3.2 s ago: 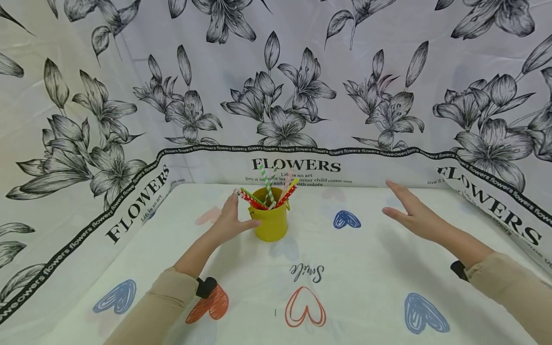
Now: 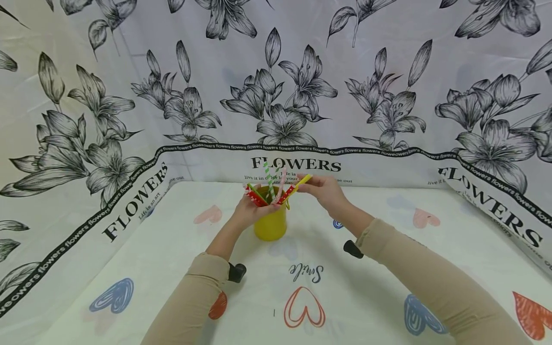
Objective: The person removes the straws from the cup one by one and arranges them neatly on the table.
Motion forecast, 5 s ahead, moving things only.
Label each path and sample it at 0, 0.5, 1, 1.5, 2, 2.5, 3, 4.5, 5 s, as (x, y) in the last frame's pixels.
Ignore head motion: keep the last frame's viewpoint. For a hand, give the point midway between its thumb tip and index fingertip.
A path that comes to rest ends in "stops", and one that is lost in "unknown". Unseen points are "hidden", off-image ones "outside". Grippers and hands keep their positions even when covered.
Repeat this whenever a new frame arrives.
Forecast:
yellow straw: (292, 190) (310, 179) (325, 181) (338, 186) (326, 188) (319, 197) (318, 203) (321, 210) (321, 207)
right hand: (291, 183) (313, 169) (334, 152) (327, 157) (320, 169) (312, 181) (312, 189) (315, 212) (316, 209)

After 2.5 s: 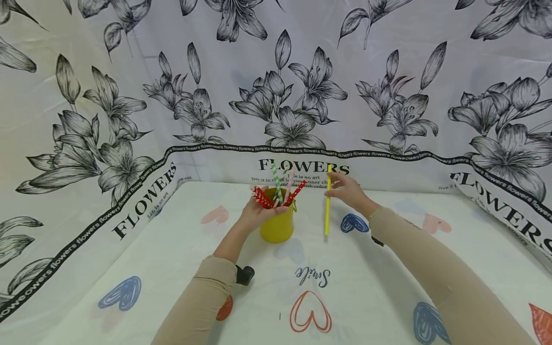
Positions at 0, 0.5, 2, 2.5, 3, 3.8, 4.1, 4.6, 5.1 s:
yellow straw: (328, 200) (327, 206) (331, 214) (332, 211) (334, 209) (331, 216) stops
right hand: (320, 183) (320, 191) (322, 215) (323, 212) (323, 211) (325, 212) (327, 206) (313, 195) (300, 189)

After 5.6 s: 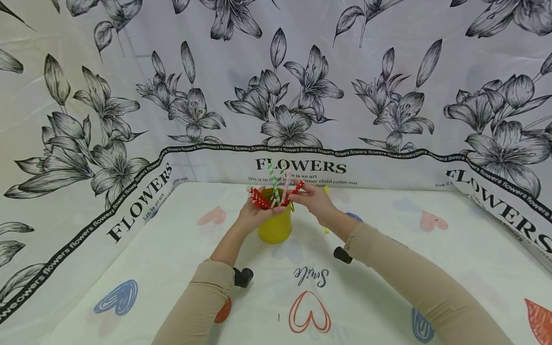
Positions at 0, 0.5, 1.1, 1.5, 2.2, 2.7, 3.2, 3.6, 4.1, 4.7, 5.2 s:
red polka-dot straw: (289, 198) (290, 199) (305, 189) (319, 182) (345, 190) (346, 193) (345, 199) (343, 205) (342, 213) stops
right hand: (286, 188) (287, 188) (307, 176) (329, 165) (347, 166) (340, 175) (338, 184) (337, 191) (333, 200) (332, 212) (331, 213)

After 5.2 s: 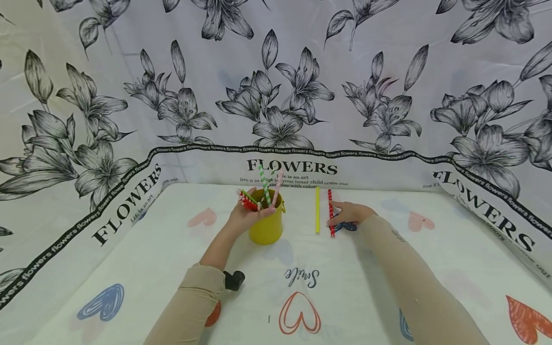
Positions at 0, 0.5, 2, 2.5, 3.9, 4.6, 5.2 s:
pink patterned straw: (276, 195) (276, 195) (276, 195) (276, 195) (276, 193) (292, 184) (326, 172)
right hand: (322, 214) (323, 211) (318, 207) (296, 197) (271, 181) (291, 166) (325, 149)

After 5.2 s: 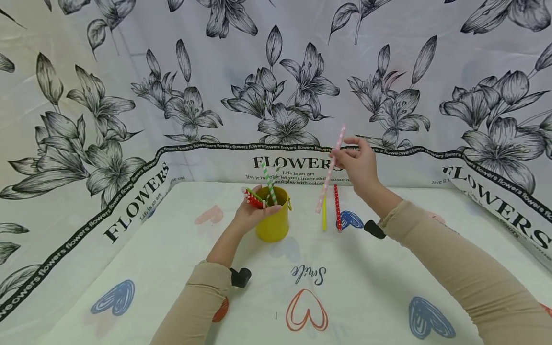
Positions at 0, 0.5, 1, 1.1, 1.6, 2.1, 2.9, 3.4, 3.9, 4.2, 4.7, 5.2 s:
pink patterned straw: (331, 169) (344, 178) (353, 191) (353, 193) (353, 208) (353, 212) (353, 213) (352, 212) (352, 210) (352, 210) (352, 209) (349, 197)
right hand: (330, 145) (336, 163) (343, 181) (342, 185) (343, 198) (343, 203) (348, 214) (346, 213) (346, 211) (346, 210) (346, 210) (338, 203)

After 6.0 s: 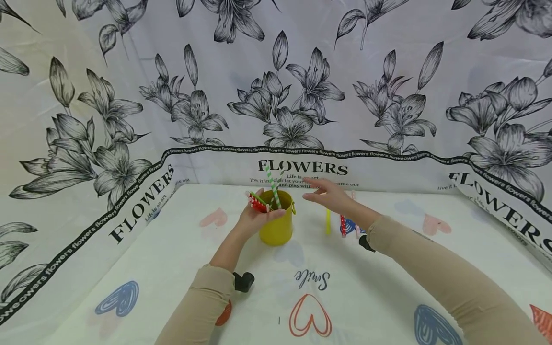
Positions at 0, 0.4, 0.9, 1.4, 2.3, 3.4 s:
green and white striped straw: (276, 196) (276, 196) (276, 196) (276, 195) (287, 194) (324, 173)
right hand: (296, 188) (281, 183) (266, 181) (264, 181) (279, 185) (331, 156)

